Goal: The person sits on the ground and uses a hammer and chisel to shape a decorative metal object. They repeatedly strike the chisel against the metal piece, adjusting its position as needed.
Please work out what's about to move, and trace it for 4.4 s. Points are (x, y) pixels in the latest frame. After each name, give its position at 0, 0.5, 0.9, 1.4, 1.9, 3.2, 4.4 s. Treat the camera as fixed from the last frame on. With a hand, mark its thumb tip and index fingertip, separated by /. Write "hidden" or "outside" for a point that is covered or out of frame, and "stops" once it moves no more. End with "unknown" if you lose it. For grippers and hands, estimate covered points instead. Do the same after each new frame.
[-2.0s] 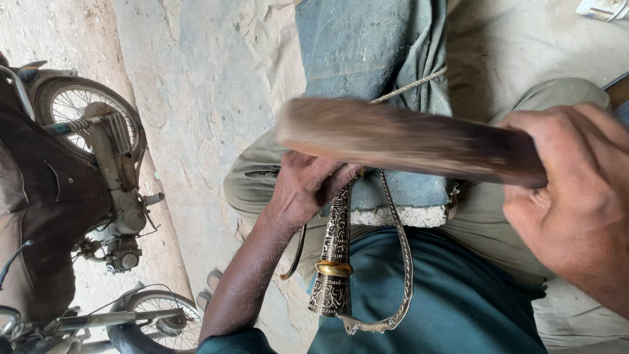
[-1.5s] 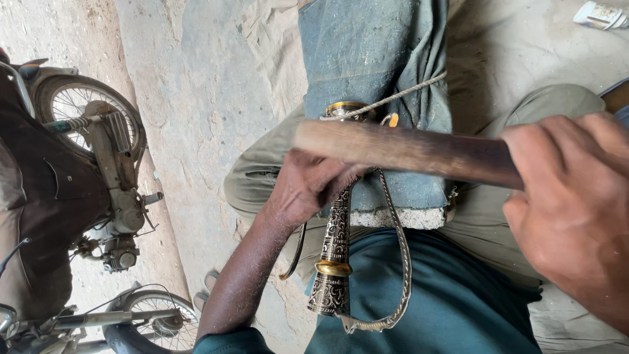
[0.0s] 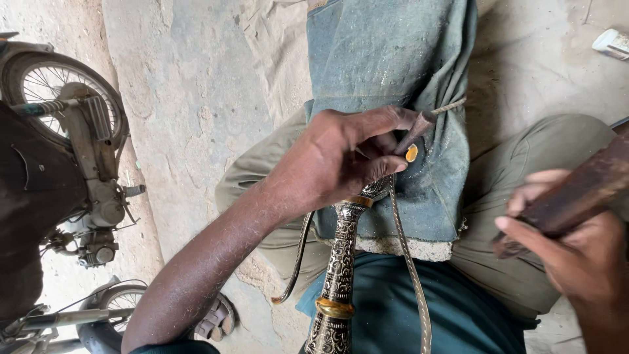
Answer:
wooden mallet stick: (580, 195) (593, 107) (525, 121) (586, 215) (558, 109) (583, 125) (526, 199)
small steel chisel: (411, 138) (409, 132) (410, 134) (407, 131) (416, 121) (421, 124) (331, 96)
left hand: (398, 163)/(415, 123) (398, 163)/(419, 116) (396, 163)/(413, 121) (395, 157)/(411, 117) (403, 150)/(425, 97) (412, 156)/(438, 110) (350, 126)/(340, 81)
right hand: (514, 221)/(538, 187) (532, 163)/(543, 166) (524, 141)/(540, 140) (539, 176)/(549, 167) (535, 182)/(547, 164) (545, 189)/(548, 160) (510, 251)/(532, 215)

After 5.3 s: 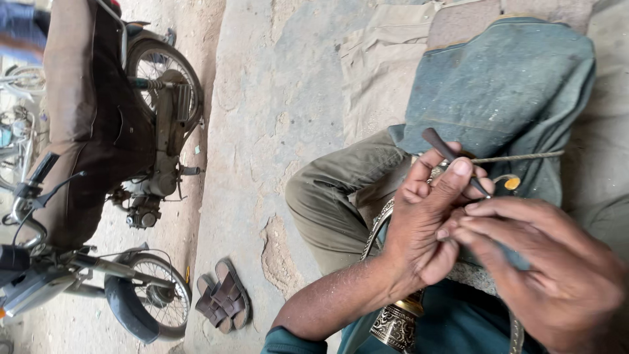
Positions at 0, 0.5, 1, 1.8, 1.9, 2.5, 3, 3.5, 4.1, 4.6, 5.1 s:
wooden mallet stick: hidden hidden hidden outside outside outside (626, 243) outside outside outside outside
small steel chisel: (456, 162) (327, 174) (325, 150) (499, 165) (501, 171) (505, 187) (503, 180) (505, 173) (505, 164) (502, 166) (499, 163)
left hand: (456, 166)/(460, 149) (333, 183)/(325, 168) (329, 159)/(325, 144) (484, 194)/(511, 156) (483, 196)/(493, 174) (482, 200)/(517, 169) (484, 197)/(522, 167) (489, 191)/(532, 160) (500, 183)/(524, 147) (483, 187)/(510, 155) (488, 183)/(514, 149)

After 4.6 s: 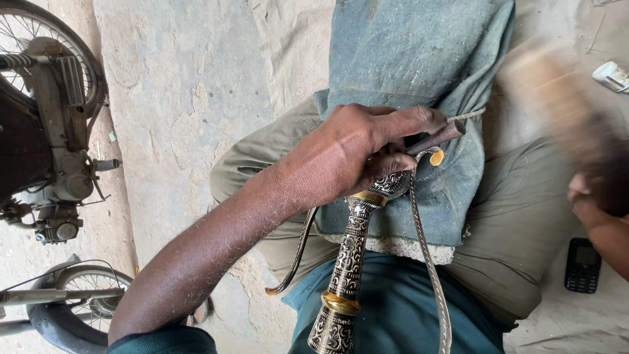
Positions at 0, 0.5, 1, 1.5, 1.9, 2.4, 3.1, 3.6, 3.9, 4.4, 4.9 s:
wooden mallet stick: (580, 133) (563, 144) (580, 132) (598, 120) (611, 192) (574, 161) (608, 149) (565, 149) (587, 246) (596, 58) (549, 86)
small steel chisel: (432, 140) (429, 139) (429, 130) (440, 139) (439, 139) (438, 144) (429, 145) (431, 152) (398, 137) (361, 147) (360, 158)
left hand: (415, 166)/(440, 126) (419, 163)/(444, 121) (415, 158)/(432, 117) (426, 163)/(453, 117) (424, 167)/(452, 123) (417, 169)/(441, 131) (410, 171)/(438, 125) (408, 175)/(438, 141) (406, 161)/(394, 149) (381, 173)/(364, 160) (393, 178)/(378, 152)
right hand: (563, 183)/(576, 188) (562, 184)/(572, 189) (572, 175)/(577, 184) (579, 186)/(587, 191) (568, 194)/(578, 181) (561, 198)/(573, 189) (576, 208)/(585, 205) (576, 197)/(591, 174) (574, 195)/(584, 209) (592, 146)/(601, 146) (602, 159)/(623, 129)

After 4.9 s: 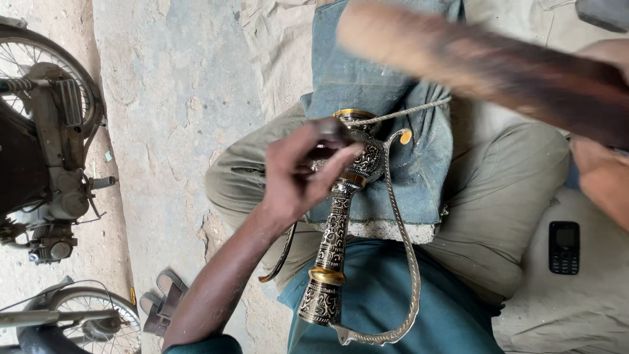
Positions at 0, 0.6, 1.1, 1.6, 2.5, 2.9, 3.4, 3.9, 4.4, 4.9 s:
wooden mallet stick: (501, 74) (515, 218) (512, 210) (515, 208) (540, 198) (553, 110) (482, 98) (471, 112) (492, 108) (469, 132)
small steel chisel: (336, 136) (338, 255) hidden hidden (399, 109) (393, 107) (380, 116) (386, 115) (398, 118) (397, 121)
left hand: (365, 151)/(351, 130) (337, 260)/(340, 258) (328, 282)/(331, 276) (417, 213)/(420, 193) (391, 137)/(402, 102) (392, 137)/(379, 122) (393, 137)/(378, 121) (394, 142)/(388, 102) (395, 147)/(400, 104) (398, 147)/(398, 112)
right hand: (552, 134)/(567, 106) (478, 227)/(497, 204) (479, 225)/(496, 210) (488, 230)/(503, 209) (498, 214)/(519, 173) (507, 181)/(516, 184) (512, 173)/(513, 180) (509, 174)/(510, 179) (509, 169)/(512, 173) (508, 169)/(512, 172)

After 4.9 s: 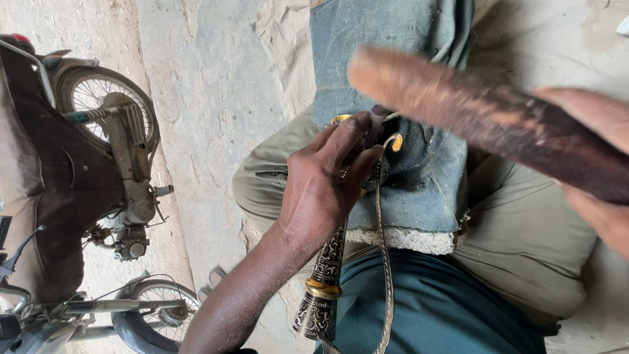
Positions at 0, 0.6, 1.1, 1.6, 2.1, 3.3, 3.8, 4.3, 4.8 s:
wooden mallet stick: (501, 120) (506, 121) (529, 86) (584, 65) (522, 121) outside (623, 243) outside (546, 115)
small steel chisel: (374, 126) (372, 131) (373, 128) (373, 130) (374, 130) (270, 147) (369, 168) (366, 154) (369, 153)
left hand: (380, 154)/(373, 117) (378, 158)/(369, 122) (377, 157)/(368, 123) (376, 157)/(369, 121) (376, 158)/(369, 122) (301, 162)/(281, 144) (363, 192)/(368, 164) (370, 178)/(360, 152) (369, 175)/(364, 136)
right hand: (553, 161)/(560, 164) (552, 160)/(560, 161) (559, 159)/(569, 159) (557, 160)/(567, 158) (557, 158)/(568, 155) (575, 208)/(591, 204) (562, 271)/(579, 248) (564, 232)/(581, 219) (560, 209)/(563, 194)

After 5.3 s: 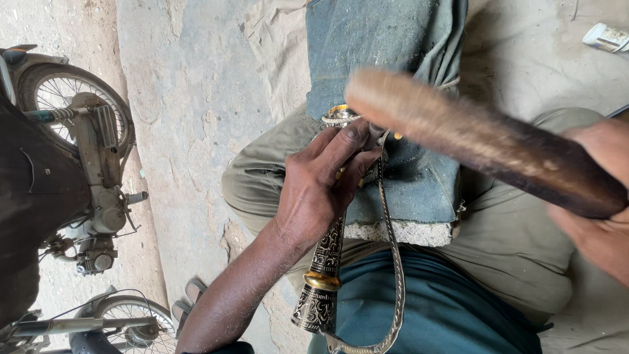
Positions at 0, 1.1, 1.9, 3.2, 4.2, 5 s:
wooden mallet stick: (491, 143) (524, 114) (474, 149) (547, 105) (465, 151) (523, 150)
small steel chisel: (372, 136) (377, 137) (372, 147) (377, 141) (366, 152) (371, 143)
right hand: (539, 192)/(535, 175) (527, 196)/(533, 173) (505, 188)/(526, 158) (502, 183)/(513, 154) (509, 189)/(530, 176) (564, 226)/(561, 206)

